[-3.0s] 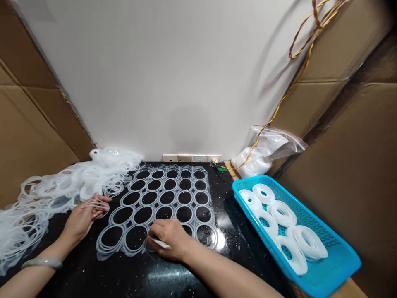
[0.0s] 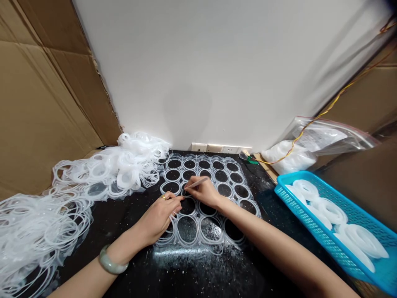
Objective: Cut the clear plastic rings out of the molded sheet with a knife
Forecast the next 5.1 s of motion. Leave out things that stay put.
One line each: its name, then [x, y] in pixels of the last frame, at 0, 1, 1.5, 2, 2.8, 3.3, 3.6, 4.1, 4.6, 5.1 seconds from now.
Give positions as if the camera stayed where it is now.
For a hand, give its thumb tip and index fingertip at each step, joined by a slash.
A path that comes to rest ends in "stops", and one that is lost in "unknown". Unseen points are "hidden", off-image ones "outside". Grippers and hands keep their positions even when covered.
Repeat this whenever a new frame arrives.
slim white knife: [197, 183] [227, 173] [234, 189] [228, 198] [222, 215] [225, 176] [235, 187] [242, 209] [242, 209] [243, 205]
bunch of clear plastic ring trimmings: [170, 222] [189, 206] [198, 238] [200, 247] [202, 247] [200, 237] [197, 215] [194, 222] [191, 228] [190, 228]
left hand: [180, 208]/[187, 207] [198, 196]/[201, 199] [207, 225]/[214, 227] [209, 234]/[217, 231] [212, 237]/[218, 238] [208, 227]/[215, 232] [208, 208]/[207, 211] [202, 218]/[203, 220] [200, 221]/[203, 222] [198, 222]/[202, 220]
right hand: [187, 188]/[190, 190] [216, 183]/[216, 183] [221, 200]/[220, 200] [216, 211]/[217, 210] [216, 208]/[210, 208] [215, 180]/[212, 181] [221, 199]/[217, 198] [231, 218]/[227, 217] stops

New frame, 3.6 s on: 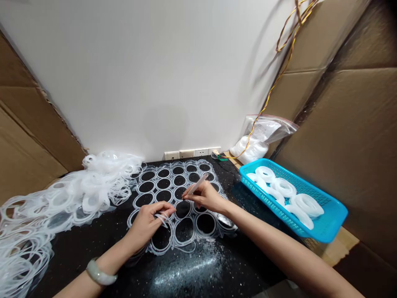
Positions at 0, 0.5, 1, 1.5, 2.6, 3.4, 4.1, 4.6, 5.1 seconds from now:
slim white knife: [197, 185] [207, 205] [208, 204] [209, 201] [211, 187] [190, 182] [187, 193] [186, 180] [200, 157]
bunch of clear plastic ring trimmings: [164, 220] [166, 229] [163, 235] [162, 235] [169, 229] [171, 227] [168, 228] [168, 230] [166, 231]
left hand: [173, 210]/[175, 214] [173, 223]/[175, 225] [172, 226]/[175, 226] [170, 227]/[175, 225] [177, 216]/[188, 209] [177, 215]/[187, 209] stops
right hand: [184, 199]/[183, 200] [196, 215]/[195, 216] [198, 214]/[197, 217] [199, 214]/[199, 216] [201, 197]/[200, 197] [181, 193]/[182, 195] [183, 190]/[183, 193] [186, 177]/[184, 180] [192, 161]/[192, 164]

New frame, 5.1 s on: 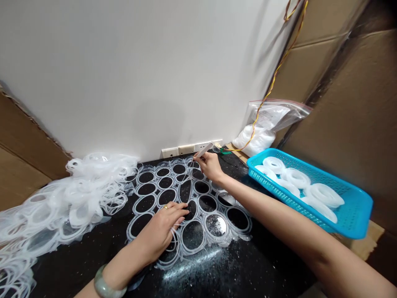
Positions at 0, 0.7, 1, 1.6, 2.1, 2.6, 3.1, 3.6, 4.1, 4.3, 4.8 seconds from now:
slim white knife: [203, 151] [232, 188] [238, 203] [235, 212] [242, 236] [238, 208] [239, 184] [228, 188] [226, 192] [226, 193] [228, 210]
bunch of clear plastic ring trimmings: [171, 241] [173, 241] [200, 279] [205, 292] [207, 296] [206, 296] [204, 294] [201, 251] [204, 261] [205, 260] [206, 258]
left hand: [182, 218]/[191, 214] [183, 219]/[192, 216] [212, 259]/[225, 251] [216, 270]/[228, 261] [218, 272]/[231, 261] [218, 273]/[231, 265] [216, 272]/[231, 265] [211, 235]/[220, 229] stops
right hand: [194, 156]/[194, 160] [220, 200]/[220, 202] [226, 220]/[224, 221] [224, 231]/[222, 234] [227, 232]/[220, 234] [229, 201]/[220, 202] [225, 200]/[223, 202] [217, 206]/[216, 207] [215, 207]/[214, 209] stops

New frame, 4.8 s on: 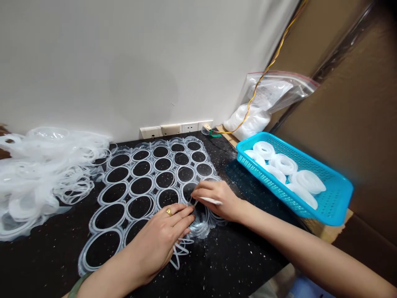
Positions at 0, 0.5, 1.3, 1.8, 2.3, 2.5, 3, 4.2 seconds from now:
slim white knife: [209, 199] [206, 149] [224, 180] [233, 172] [233, 178] [236, 176] [249, 186] [167, 288]
clear molded sheet of rings: [159, 192] [159, 192] [159, 192] [159, 192] [159, 192] [159, 192] [159, 192] [115, 247]
bunch of clear plastic ring trimmings: [179, 251] [177, 252] [171, 222] [185, 202] [180, 194] [177, 197] [170, 192] [64, 291]
left hand: [187, 229]/[198, 218] [187, 228]/[198, 218] [182, 208]/[189, 205] [189, 199]/[195, 201] [185, 191]/[190, 191] [181, 195]/[188, 195] [175, 186]/[175, 188] [76, 285]/[82, 288]
right hand: [197, 197]/[192, 200] [198, 150]/[192, 152] [207, 196]/[203, 196] [212, 179]/[209, 177] [224, 185]/[219, 186] [224, 182]/[219, 183] [226, 178]/[211, 175] [153, 289]/[154, 284]

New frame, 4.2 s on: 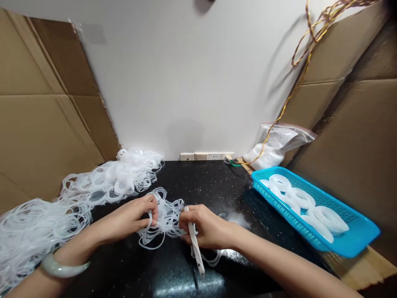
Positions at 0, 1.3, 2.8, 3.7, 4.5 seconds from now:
slim white knife: [195, 243] [104, 210] [223, 206] stops
clear molded sheet of rings: [165, 217] [89, 196] hidden hidden hidden
bunch of clear plastic ring trimmings: [150, 220] [5, 214] hidden hidden hidden
left hand: [154, 220]/[155, 224] [12, 215]/[29, 204] [189, 205]/[185, 196] [176, 194]/[179, 190] [181, 191]/[182, 191]
right hand: [187, 241]/[189, 233] [109, 207]/[109, 204] [201, 199]/[201, 201] [205, 195]/[201, 195] [207, 191]/[206, 193]

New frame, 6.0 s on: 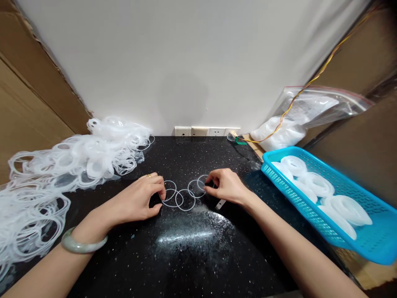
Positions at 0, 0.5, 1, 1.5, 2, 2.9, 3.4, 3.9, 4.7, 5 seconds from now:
small bunch of thin clear rings: [185, 195] [182, 196] [179, 197] [171, 198] [163, 199] [251, 163] [353, 205] [356, 211] hidden hidden
crumpled translucent molded sheet: [115, 138] [115, 138] [115, 138] [115, 138] [115, 138] [115, 138] [115, 138] [115, 138] [104, 147] [97, 149]
left hand: [159, 203]/[162, 202] [158, 203]/[159, 205] [158, 205]/[158, 207] [153, 198]/[156, 200] [150, 191]/[157, 193] [151, 178]/[154, 178] unknown
right hand: [207, 187]/[208, 185] [205, 191]/[203, 193] [200, 199]/[199, 199] [190, 208]/[189, 207] [172, 202]/[171, 200] [262, 161]/[262, 161] [365, 204]/[363, 200] [370, 217]/[360, 208] [115, 165]/[117, 159] [84, 118]/[90, 125]

